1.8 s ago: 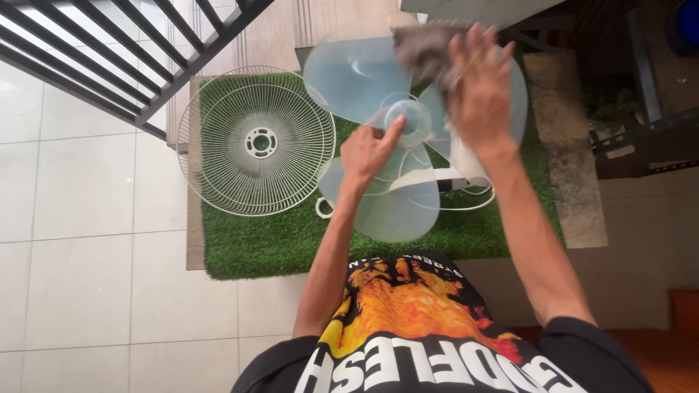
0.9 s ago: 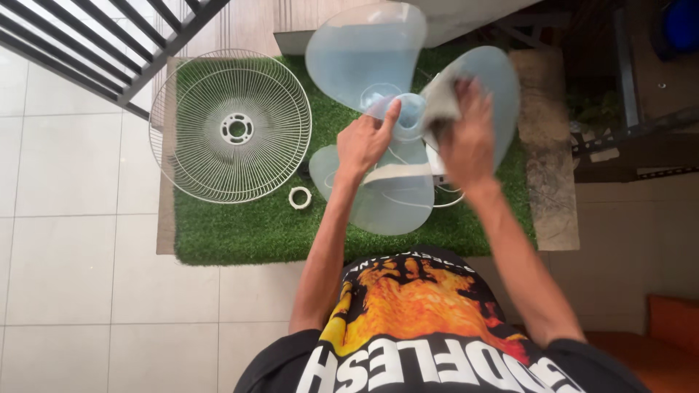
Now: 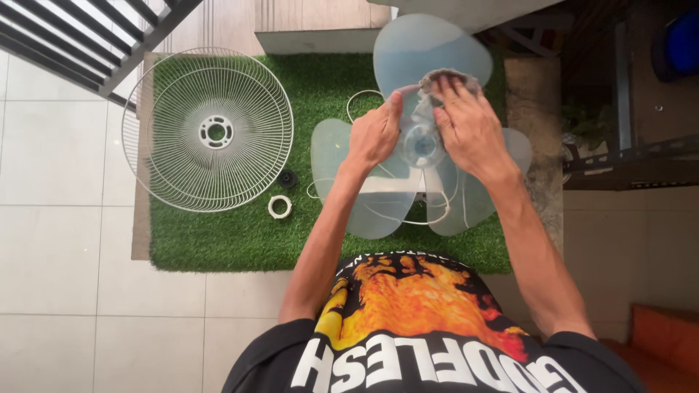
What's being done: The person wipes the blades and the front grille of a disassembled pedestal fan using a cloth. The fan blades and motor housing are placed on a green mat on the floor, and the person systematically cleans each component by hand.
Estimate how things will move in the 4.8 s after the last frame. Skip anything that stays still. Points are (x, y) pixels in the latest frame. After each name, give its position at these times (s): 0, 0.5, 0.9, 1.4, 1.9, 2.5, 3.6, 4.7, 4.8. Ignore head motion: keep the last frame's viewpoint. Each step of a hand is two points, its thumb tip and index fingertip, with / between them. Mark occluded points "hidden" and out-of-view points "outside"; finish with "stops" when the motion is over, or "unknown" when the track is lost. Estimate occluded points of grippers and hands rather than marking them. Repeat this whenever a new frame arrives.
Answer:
translucent blue fan blades: (421, 143) (422, 143) (434, 136) (430, 134) (419, 133) (427, 127) (465, 53) (471, 66) (467, 57)
gray-brown cloth: (446, 87) (424, 52) (443, 48) (453, 75) (435, 77) (465, 82) (626, 27) (458, 72) (460, 48)
left hand: (396, 98)/(406, 93) (410, 92)/(410, 97) (423, 86)/(423, 80) (431, 87)/(416, 88) (428, 87)/(421, 53) (423, 78)/(417, 37) (433, 41)/outside (373, 106)/(387, 75) (371, 107)/(386, 76)
right hand: (434, 116)/(432, 82) (406, 100)/(399, 69) (429, 82)/(430, 46) (440, 102)/(437, 75) (422, 101)/(418, 78) (442, 99)/(441, 84) outside (440, 101)/(447, 72) (455, 73)/(460, 47)

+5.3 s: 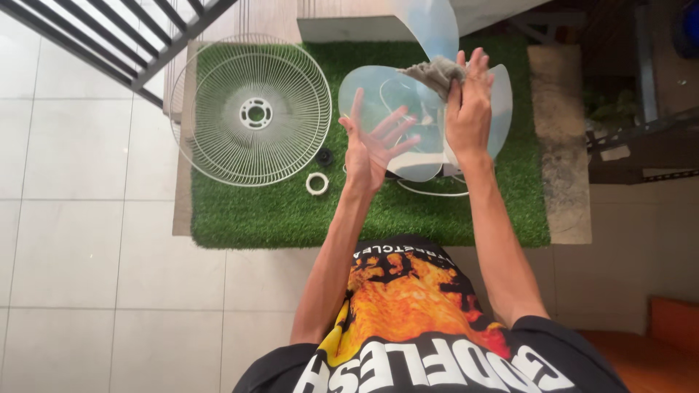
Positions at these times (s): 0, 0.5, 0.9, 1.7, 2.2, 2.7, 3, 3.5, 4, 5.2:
translucent blue fan blades: (450, 76) (376, 102) (333, 105) (226, 117) (284, 104) (399, 95) (423, 92) (409, 95) (386, 110) (352, 100)
gray-brown cloth: (437, 74) (363, 111) (317, 140) (316, 152) (317, 142) (317, 131) stops
white wire fan grille: (256, 114) (256, 114) (256, 114) (256, 114) (256, 114) (256, 114) (256, 114) (256, 114) (256, 114) (257, 71)
left hand: (340, 119)/(359, 91) (311, 140)/(331, 112) (293, 140)/(307, 113) (210, 179)/(210, 153) (250, 149)/(246, 128) (361, 148)/(362, 131) (373, 160)/(376, 152) (347, 151)/(354, 143) (354, 155)/(317, 131) (325, 184)/(326, 166)
right hand: (449, 81)/(464, 49) (389, 128)/(380, 108) (355, 155)/(337, 131) (325, 148)/(316, 147) (369, 136)/(349, 138) (417, 145)/(417, 131) (430, 152)/(429, 137) (420, 151)/(418, 137) (422, 168)/(425, 154) (368, 142)/(369, 129)

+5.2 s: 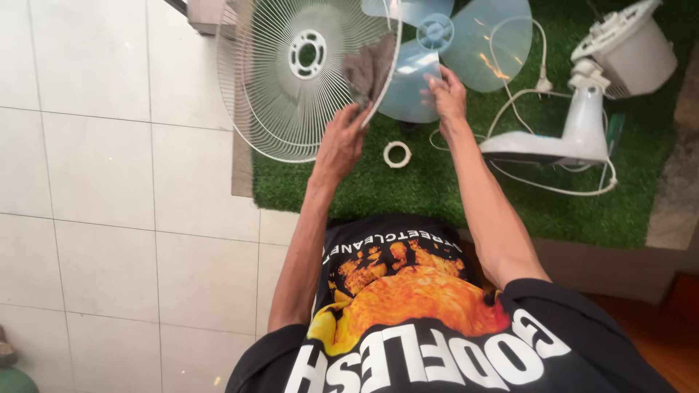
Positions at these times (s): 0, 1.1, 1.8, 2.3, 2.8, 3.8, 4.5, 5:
translucent blue fan blades: (435, 33) (412, 69) stops
gray-brown cloth: (369, 68) (398, 112) (436, 68) (420, 69) (470, 156) (490, 48) (496, 109) (498, 105)
white wire fan grille: (307, 55) (326, 84) (344, 28) (527, 28) (595, 34) outside (680, 34) outside
left hand: (365, 129)/(369, 106) (297, 155)/(273, 163) (242, 138)/(247, 107) (368, 64)/(379, 36) (398, 32)/outside outside (461, 1)/outside (438, 23)/outside
right hand: (427, 74)/(431, 55) (433, 103)/(429, 100) (439, 77)/(437, 41) (410, 99)/(401, 64) (441, 140)/(422, 112) outside (481, 86)/(480, 55) (468, 89)/(463, 75)

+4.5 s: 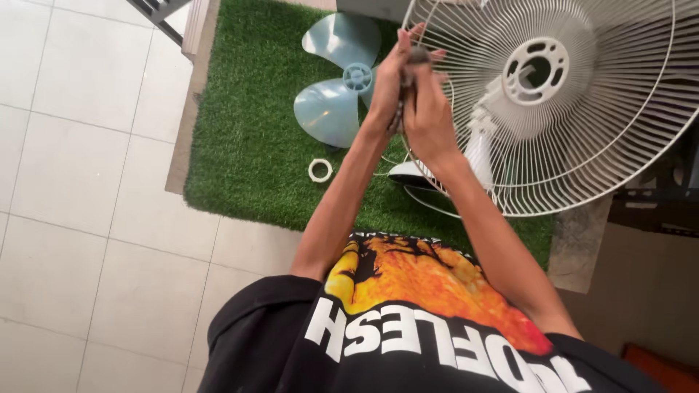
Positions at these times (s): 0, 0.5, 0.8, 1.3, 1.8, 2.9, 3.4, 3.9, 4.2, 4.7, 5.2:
gray-brown cloth: (413, 68) (413, 64) (443, 129) (426, 117) (420, 118) (451, 146) (440, 145) (440, 138) (507, 110) (458, 120) (426, 133)
white wire fan grille: (535, 71) (531, 47) (494, 39) (489, 52) (465, 36) (436, 15) (425, 6) outside outside outside outside
left hand: (398, 34)/(423, 20) (386, 50)/(414, 38) (356, 53)/(381, 37) (346, 57)/(369, 36) (339, 67)/(357, 45) (336, 85)/(341, 57) (328, 78)/(334, 48) (317, 78)/(322, 47) (302, 72)/(313, 42) (382, 96)/(378, 71) (353, 104)/(349, 82)
right hand: (414, 87)/(412, 69) (405, 90)/(402, 83) (448, 161)/(445, 145) (422, 158)/(418, 141) (416, 152)/(415, 138) (458, 122)/(449, 131) (450, 113)/(454, 122) (447, 112)/(444, 117) (513, 82)/(515, 86) (459, 102)/(456, 109) (445, 94)/(427, 109)

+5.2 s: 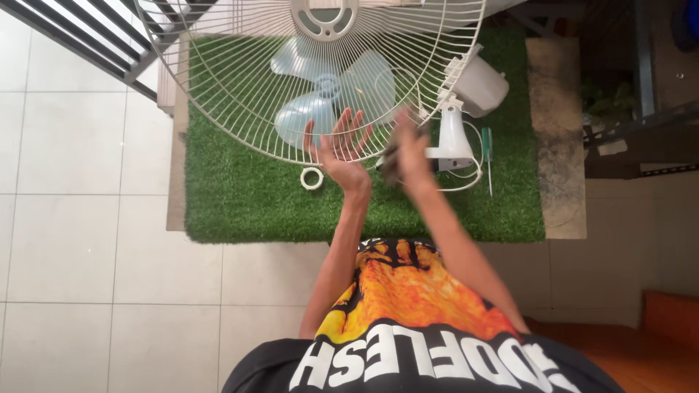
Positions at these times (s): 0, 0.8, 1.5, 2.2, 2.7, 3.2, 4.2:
gray-brown cloth: (398, 151) (456, 114) (433, 90) (404, 124) (417, 118) (470, 64) (370, 37)
white wire fan grille: (324, 11) (340, 18) (345, 24) (372, 27) (366, 29) (381, 42) (463, 83)
left hand: (320, 139)/(312, 119) (305, 137)/(307, 114) (300, 142)/(302, 122) (299, 141)/(311, 120) (294, 140)/(307, 117) (292, 139)/(311, 119) (329, 117)/(357, 105)
right hand: (406, 112)/(394, 126) (482, 104)/(459, 98) (410, 119)/(411, 113) (398, 147)/(397, 136) (410, 136)/(407, 130) (458, 101)/(468, 73) (380, 63)/(375, 40)

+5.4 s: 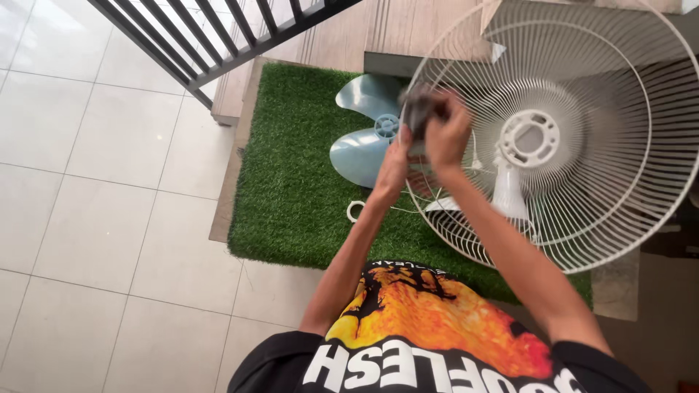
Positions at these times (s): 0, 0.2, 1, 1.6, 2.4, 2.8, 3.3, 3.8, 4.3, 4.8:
gray-brown cloth: (422, 109) (447, 60) (435, 95) (424, 85) (418, 141) (440, 96) (445, 91) (418, 149) (407, 179) (403, 183)
white wire fan grille: (529, 139) (529, 162) (520, 156) (524, 150) (518, 142) (531, 146) (524, 139) (517, 136) (507, 136) (490, 116)
left hand: (401, 125)/(421, 122) (408, 135)/(421, 127) (396, 134)/(414, 136) (402, 128)/(414, 125) (397, 122)/(414, 120) (403, 124)/(419, 120) (401, 124)/(417, 119) (400, 117)/(418, 115) (382, 120)/(404, 117) (366, 124)/(385, 114)
right hand: (433, 107)/(431, 97) (457, 51)/(465, 47) (438, 104)/(438, 87) (444, 81)/(449, 69) (411, 158)/(409, 141) (455, 98)/(451, 71) (459, 81)/(453, 72) (417, 156)/(419, 137) (412, 183)/(410, 163) (413, 203)/(411, 184)

